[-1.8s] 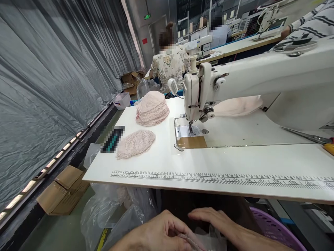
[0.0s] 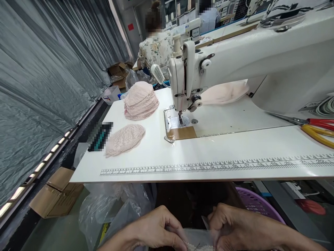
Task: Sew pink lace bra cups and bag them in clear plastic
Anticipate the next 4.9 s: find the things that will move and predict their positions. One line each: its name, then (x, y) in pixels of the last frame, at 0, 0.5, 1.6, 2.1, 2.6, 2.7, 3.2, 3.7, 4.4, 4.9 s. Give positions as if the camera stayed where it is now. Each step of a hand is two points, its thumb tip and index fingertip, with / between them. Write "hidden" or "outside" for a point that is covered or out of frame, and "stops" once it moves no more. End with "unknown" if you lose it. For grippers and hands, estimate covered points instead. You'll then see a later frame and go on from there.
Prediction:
pink lace bra cup with sheer lining: (199, 243) (194, 243) (189, 232) (188, 232) (188, 233) (188, 233) (193, 236) (197, 237) (193, 234) (195, 240)
left hand: outside/(193, 247) (195, 250)/(194, 245) outside/(185, 230) outside/(184, 231) outside/(182, 237) outside/(183, 237) (195, 250)/(194, 238) outside/(195, 241) (183, 242)/(181, 233) outside/(185, 239)
right hand: outside outside/(210, 250) (199, 250)/(211, 243) outside/(213, 248) outside/(211, 249) (204, 250)/(209, 246) (208, 250)/(208, 250) outside outside/(209, 248) outside

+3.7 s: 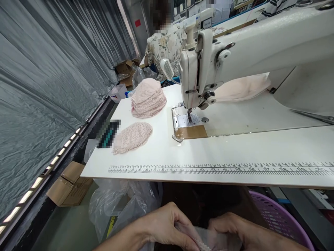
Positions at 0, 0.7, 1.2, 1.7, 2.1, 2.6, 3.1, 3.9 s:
pink lace bra cup with sheer lining: (208, 242) (201, 238) (203, 244) outside (213, 250) (212, 249) (208, 245) (208, 241)
left hand: outside/(205, 245) (193, 245)/(190, 235) outside/(194, 241) outside outside outside/(208, 248) outside/(204, 242) outside/(201, 239)
right hand: outside outside outside outside outside outside outside outside/(223, 249)

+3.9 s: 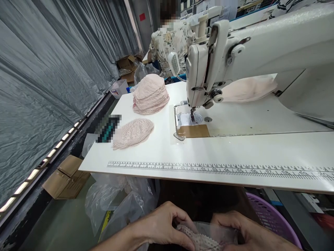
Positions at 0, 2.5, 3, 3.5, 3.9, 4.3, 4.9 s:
pink lace bra cup with sheer lining: (205, 238) (151, 137) stops
pink lace bra cup with sheer lining: hidden (206, 224) (210, 223) (217, 228) (215, 231) (218, 247) (221, 247)
left hand: outside/(199, 236) (225, 247)/(210, 227) (228, 237)/(211, 229) (233, 244)/(218, 237) (230, 248)/(220, 237) (228, 245)/(202, 246) (228, 242)/(199, 241)

